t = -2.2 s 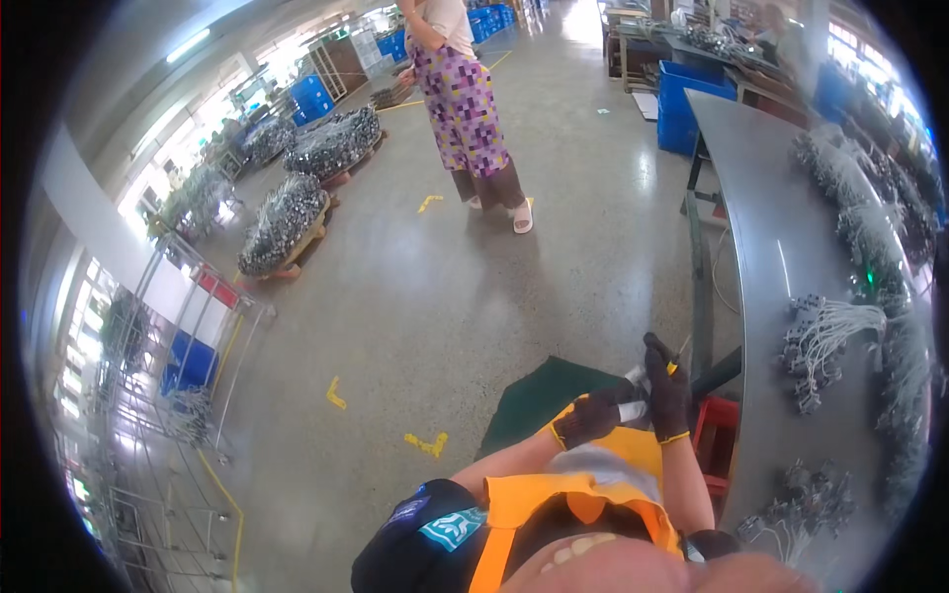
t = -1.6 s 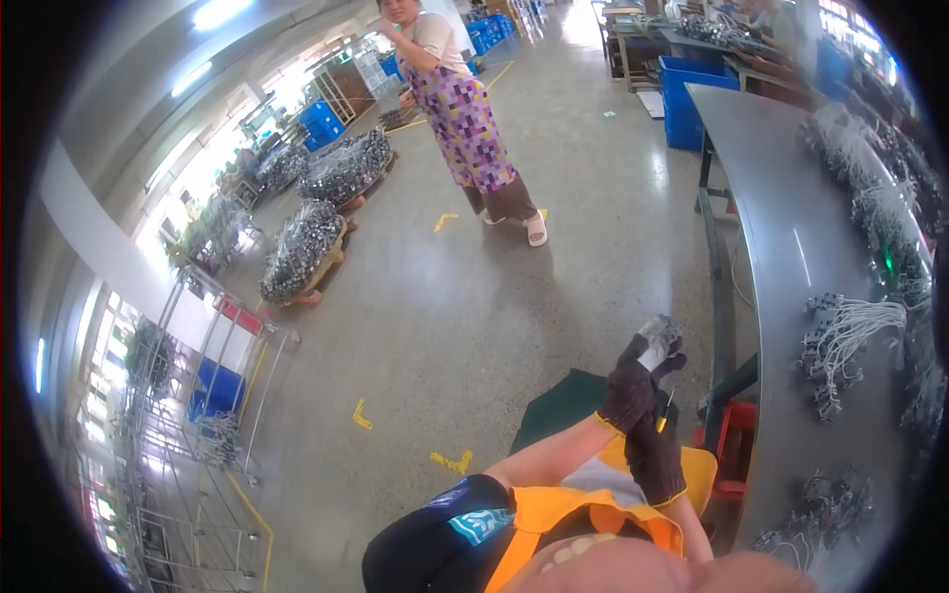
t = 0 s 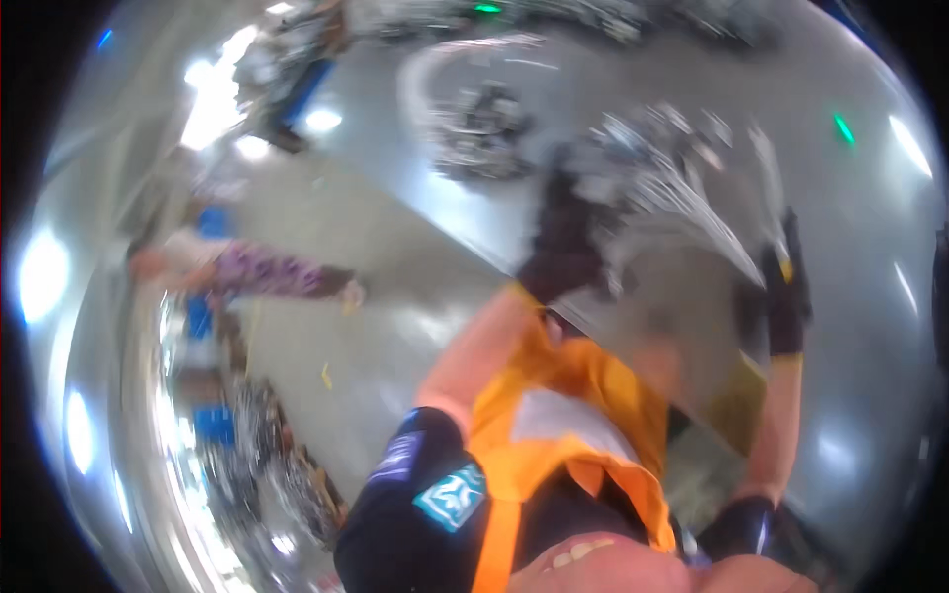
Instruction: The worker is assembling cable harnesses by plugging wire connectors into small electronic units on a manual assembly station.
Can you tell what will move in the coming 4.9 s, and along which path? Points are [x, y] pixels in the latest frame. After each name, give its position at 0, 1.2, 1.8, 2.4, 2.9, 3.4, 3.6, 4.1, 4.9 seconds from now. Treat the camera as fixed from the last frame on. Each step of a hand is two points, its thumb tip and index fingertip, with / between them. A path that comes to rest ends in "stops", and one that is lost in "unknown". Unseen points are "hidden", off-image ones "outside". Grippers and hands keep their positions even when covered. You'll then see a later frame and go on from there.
tied bundle of white wires with small metal units: [675, 193] [712, 249] [705, 248] [688, 236] [685, 249] [720, 280] [724, 269] [736, 262] [732, 248]
small yellow-handled screwdriver: [784, 267] [809, 205] [813, 207] [816, 207] [799, 457] [749, 451] [736, 442] [748, 420] [748, 433]
left hand: [614, 237]/[603, 189] [683, 234]/[684, 219] [685, 175]/[702, 166] [690, 318]/[690, 315] [704, 369]/[720, 349] [705, 384]/[729, 345] [721, 386]/[736, 351] [739, 395]/[756, 356] [746, 404]/[769, 383]
right hand: [775, 253]/[793, 220] [819, 216]/[820, 214] [790, 209]/[803, 210] [799, 214]/[798, 201] [808, 440]/[824, 419] [737, 455]/[752, 434] [730, 446]/[745, 426] [734, 430]/[756, 414] [739, 425]/[752, 413]

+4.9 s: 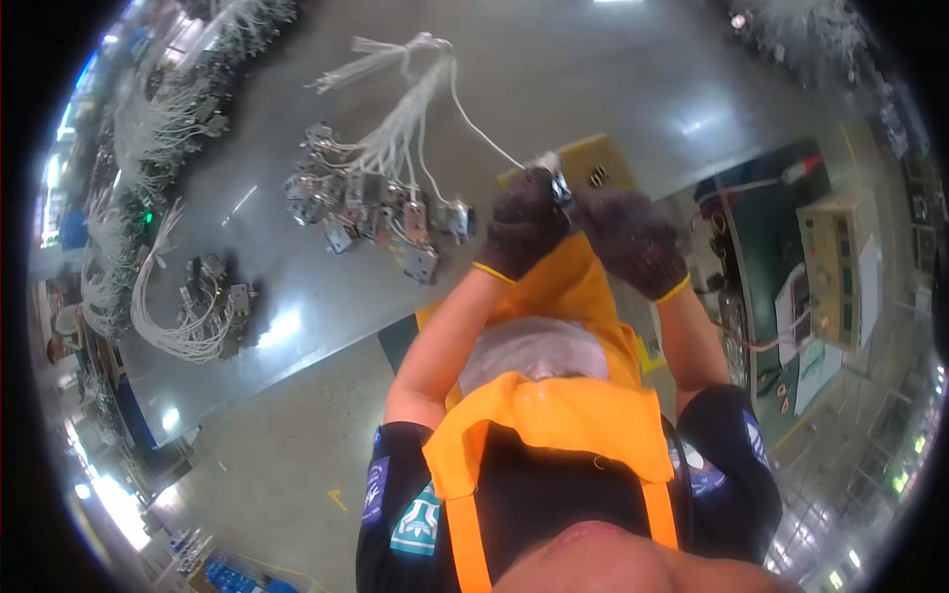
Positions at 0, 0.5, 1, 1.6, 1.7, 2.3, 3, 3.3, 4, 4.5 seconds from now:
tied bundle of white wires with small metal units: [393, 148] [384, 147] [380, 137] [387, 138] [392, 139] [411, 133] [410, 132] [417, 127] [412, 130] [424, 123]
small yellow-handled screwdriver: [591, 206] [595, 210] [591, 184] [609, 145] [603, 163] [583, 195] hidden hidden [564, 204] hidden
left hand: [567, 196]/[556, 164] [537, 205]/[531, 171] [482, 224]/[473, 189] [495, 204]/[478, 174] [497, 193]/[488, 166] [557, 199]/[529, 158] [562, 202]/[553, 168] [571, 200]/[560, 170] [507, 205]/[502, 166] [557, 198]/[528, 161]
right hand: [578, 213]/[575, 194] [576, 222]/[568, 186] [571, 191]/[572, 150] [589, 166]/[583, 140] [592, 171]/[583, 147] [591, 216]/[582, 189] [577, 210]/[573, 197] [580, 211]/[578, 202] [562, 211]/[554, 174] [598, 175]/[584, 154]

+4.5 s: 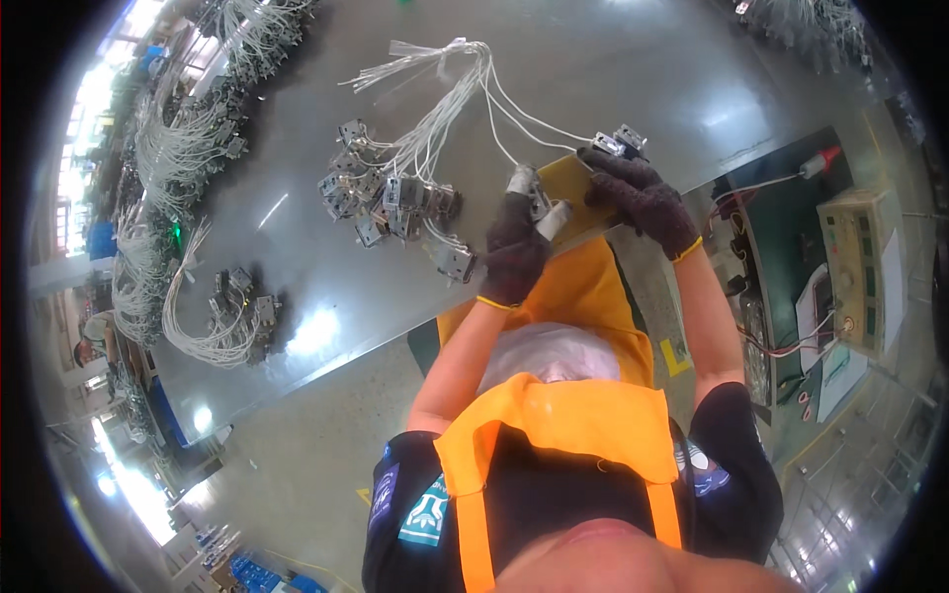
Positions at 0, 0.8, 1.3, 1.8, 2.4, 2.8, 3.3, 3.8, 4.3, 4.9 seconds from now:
tied bundle of white wires with small metal units: [423, 145] [423, 149] [407, 149] [407, 150] [414, 152] [423, 134] [424, 129] [421, 121] [422, 120] [426, 112]
small yellow-handled screwdriver: hidden hidden [483, 212] [447, 190] [544, 193] [571, 163] hidden hidden hidden [481, 136]
left hand: [557, 211]/[529, 174] [566, 222]/[549, 177] [443, 262]/[463, 240] [381, 239]/[367, 206] [512, 280]/[509, 252] [509, 227]/[492, 190] [567, 208]/[543, 171] [567, 203]/[553, 175] [556, 214]/[543, 181] [457, 228]/[478, 198]
right hand: [596, 184]/[583, 164] [579, 222]/[575, 211] [471, 212]/[481, 163] [425, 207]/[429, 172] [520, 214]/[516, 179] [569, 173]/[561, 150] [573, 224]/[568, 203] [576, 220]/[578, 217] [577, 227]/[576, 210] [469, 143]/[476, 106]

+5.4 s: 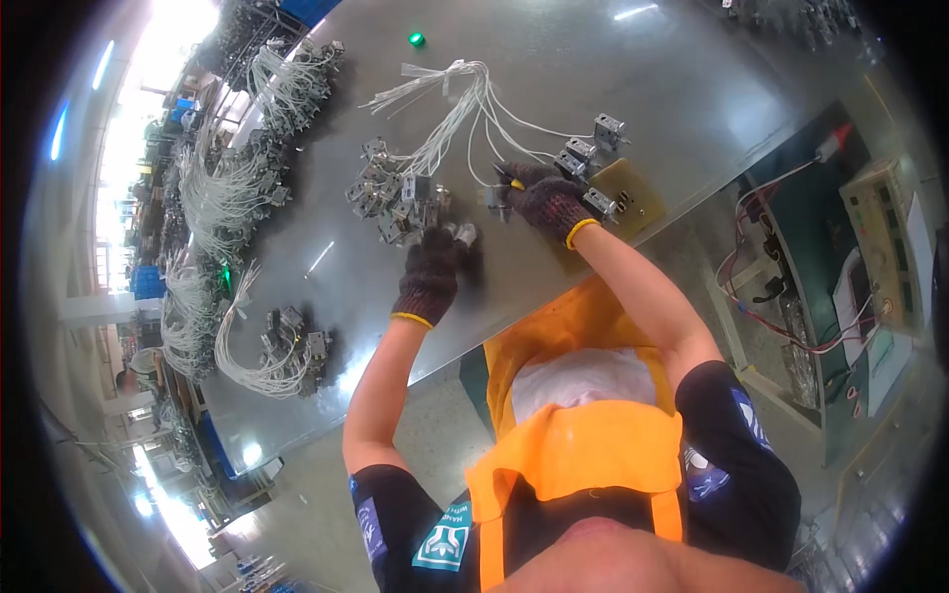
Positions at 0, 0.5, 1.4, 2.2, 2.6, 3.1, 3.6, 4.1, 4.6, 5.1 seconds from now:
tied bundle of white wires with small metal units: [445, 151] [450, 167] [441, 187] [454, 194] [465, 193] [453, 192] [451, 191] [451, 181] [452, 171] [456, 171]
small yellow-handled screwdriver: [515, 182] [523, 183] [492, 210] [562, 527] [550, 546] [640, 181] [613, 229] [602, 247] [591, 265] [580, 281]
left hand: [445, 262]/[466, 233] [466, 278]/[464, 227] [499, 294]/[459, 242] [563, 280]/[541, 245] [546, 256]/[504, 219] [549, 255]/[521, 217] [586, 230]/[558, 201] [598, 228]/[579, 192] [598, 229]/[583, 203] [545, 208]/[527, 181]
right hand: [501, 192]/[500, 170] [509, 194]/[509, 173] [475, 227]/[467, 180] [520, 522]/[480, 504] [528, 521]/[475, 512] [618, 194]/[610, 178] [625, 246]/[614, 218] [608, 245]/[609, 231] [609, 251]/[610, 232] [579, 293]/[570, 271]

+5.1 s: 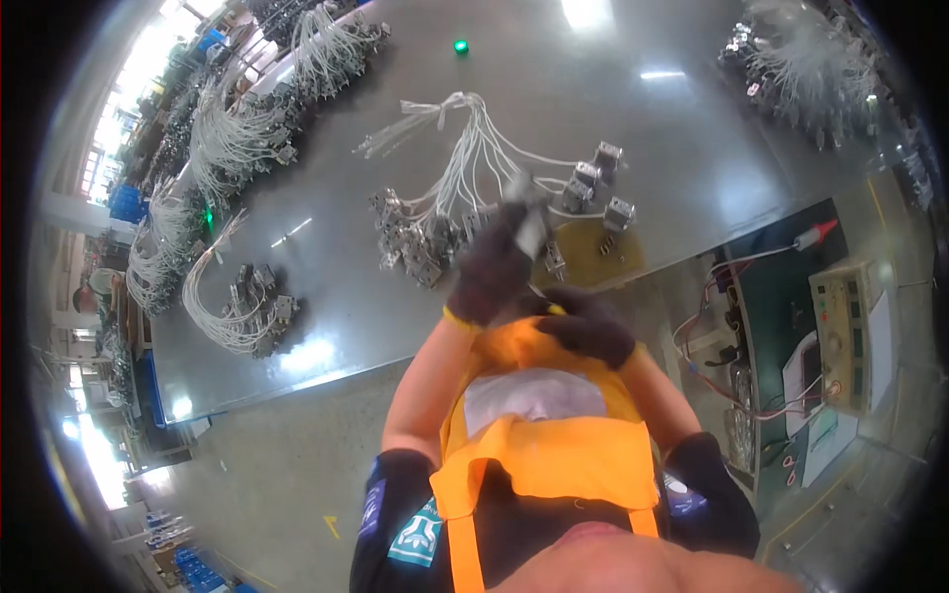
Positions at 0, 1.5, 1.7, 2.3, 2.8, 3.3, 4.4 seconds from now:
tied bundle of white wires with small metal units: [472, 178] [456, 199] [459, 205] [476, 211] [475, 208] [470, 201] [493, 204]
small yellow-handled screwdriver: [553, 307] [581, 195] [615, 189] [583, 259] [564, 280] [547, 299] hidden
left hand: [542, 232]/[531, 205] [545, 281]/[525, 244] [542, 280]/[523, 243] [576, 266]/[557, 230] [581, 269]/[573, 236] [504, 285]/[498, 247] [574, 266]/[555, 227]
right hand: [550, 317]/[546, 296] [564, 195]/[560, 187] [596, 188]/[592, 182] [592, 279]/[583, 256] [588, 281]/[586, 270] [551, 311]/[544, 279] [596, 275]/[587, 249]

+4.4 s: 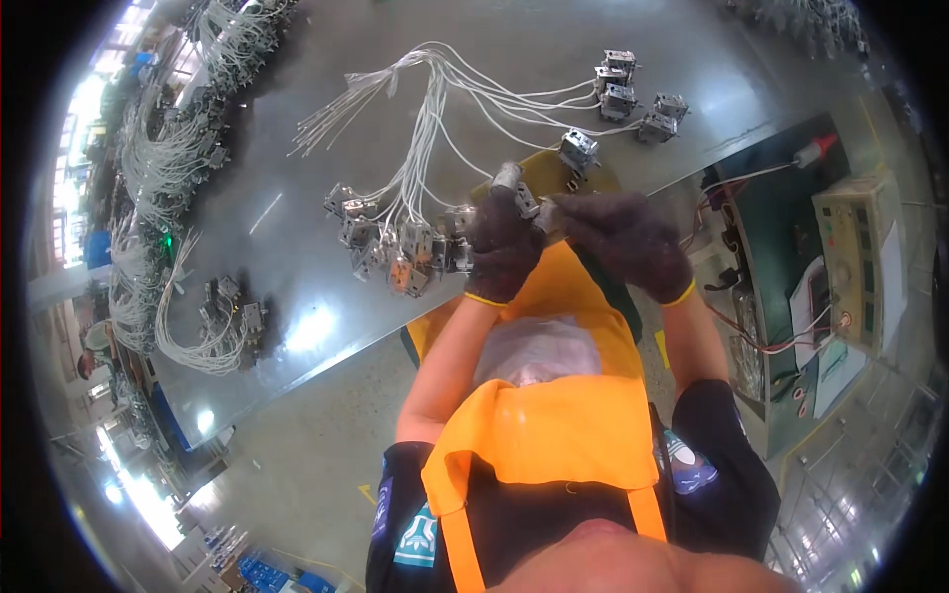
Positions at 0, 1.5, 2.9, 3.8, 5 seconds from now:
tied bundle of white wires with small metal units: [433, 156] [425, 137] [447, 147] [438, 146] [463, 120]
small yellow-handled screwdriver: hidden [505, 205] hidden [604, 145] hidden
left hand: [542, 208]/[511, 168] [486, 231]/[477, 187] [553, 215]/[533, 172] [476, 256]/[481, 215] [522, 201]/[493, 170]
right hand: [567, 221]/[552, 190] [498, 217]/[499, 169] [557, 225]/[553, 209] [563, 154]/[572, 115] [563, 202]/[549, 171]

